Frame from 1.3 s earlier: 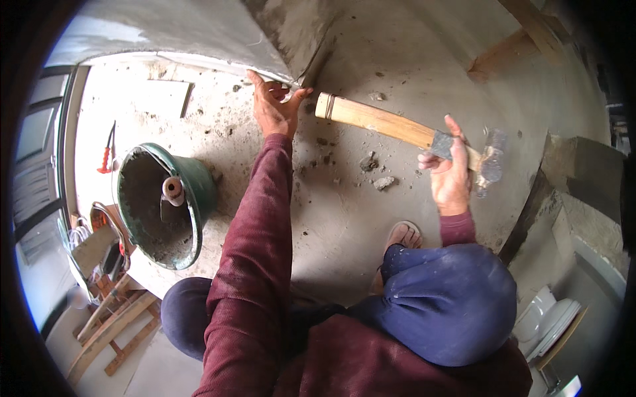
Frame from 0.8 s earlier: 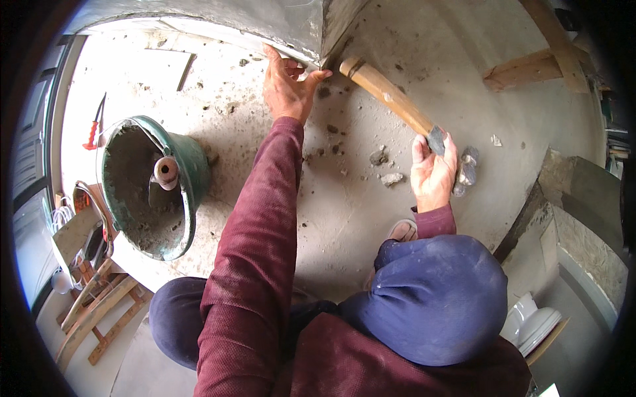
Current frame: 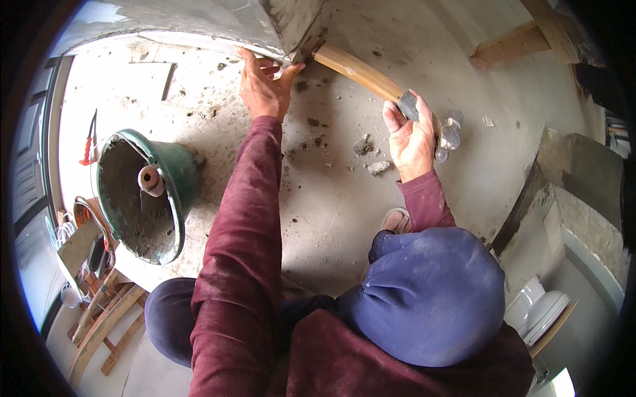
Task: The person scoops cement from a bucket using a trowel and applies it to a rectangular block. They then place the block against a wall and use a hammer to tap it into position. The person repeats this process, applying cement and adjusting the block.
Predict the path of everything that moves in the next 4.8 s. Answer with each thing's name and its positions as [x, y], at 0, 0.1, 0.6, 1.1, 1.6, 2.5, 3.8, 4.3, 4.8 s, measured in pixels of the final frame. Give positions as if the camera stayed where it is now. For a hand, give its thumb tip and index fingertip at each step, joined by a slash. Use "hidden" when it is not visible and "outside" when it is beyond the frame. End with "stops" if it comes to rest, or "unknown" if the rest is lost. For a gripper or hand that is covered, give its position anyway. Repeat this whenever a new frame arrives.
hammer with wooden handle: [394, 93] [393, 92] [382, 99] [394, 95] [394, 94] [389, 98] [424, 159] [429, 159] [412, 159]
left hand: [301, 67]/[243, 49] [301, 66]/[247, 51] [297, 63]/[260, 61] [298, 63]/[269, 65] [298, 64]/[267, 65] [299, 65]/[242, 52] [105, 195]/[105, 191] [88, 209]/[84, 205] [204, 235]/[192, 188]
right hand: [422, 101]/[411, 94] [422, 100]/[411, 93] [407, 104]/[397, 99] [420, 103]/[408, 96] [423, 99]/[411, 92] [419, 104]/[408, 98] [430, 188]/[441, 175] [421, 177]/[436, 166] [405, 184]/[416, 164]

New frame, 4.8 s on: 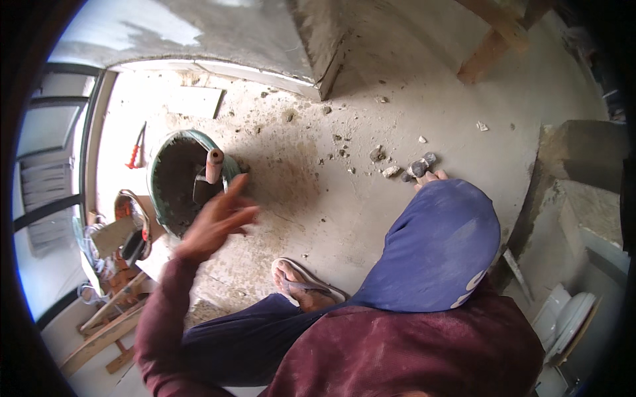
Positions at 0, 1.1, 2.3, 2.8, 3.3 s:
hammer with wooden handle: [419, 169] [417, 179] [360, 189] [349, 183] [356, 186]
left hand: [250, 210]/[241, 180] [354, 96]/[311, 101] [135, 207]/[135, 206] [123, 223]/[118, 220] [185, 307]/[167, 308]
right hand: [416, 191]/[424, 173] [417, 191]/[424, 178] [349, 199]/[342, 185] [339, 197]/[327, 184] [469, 215]/[466, 209]

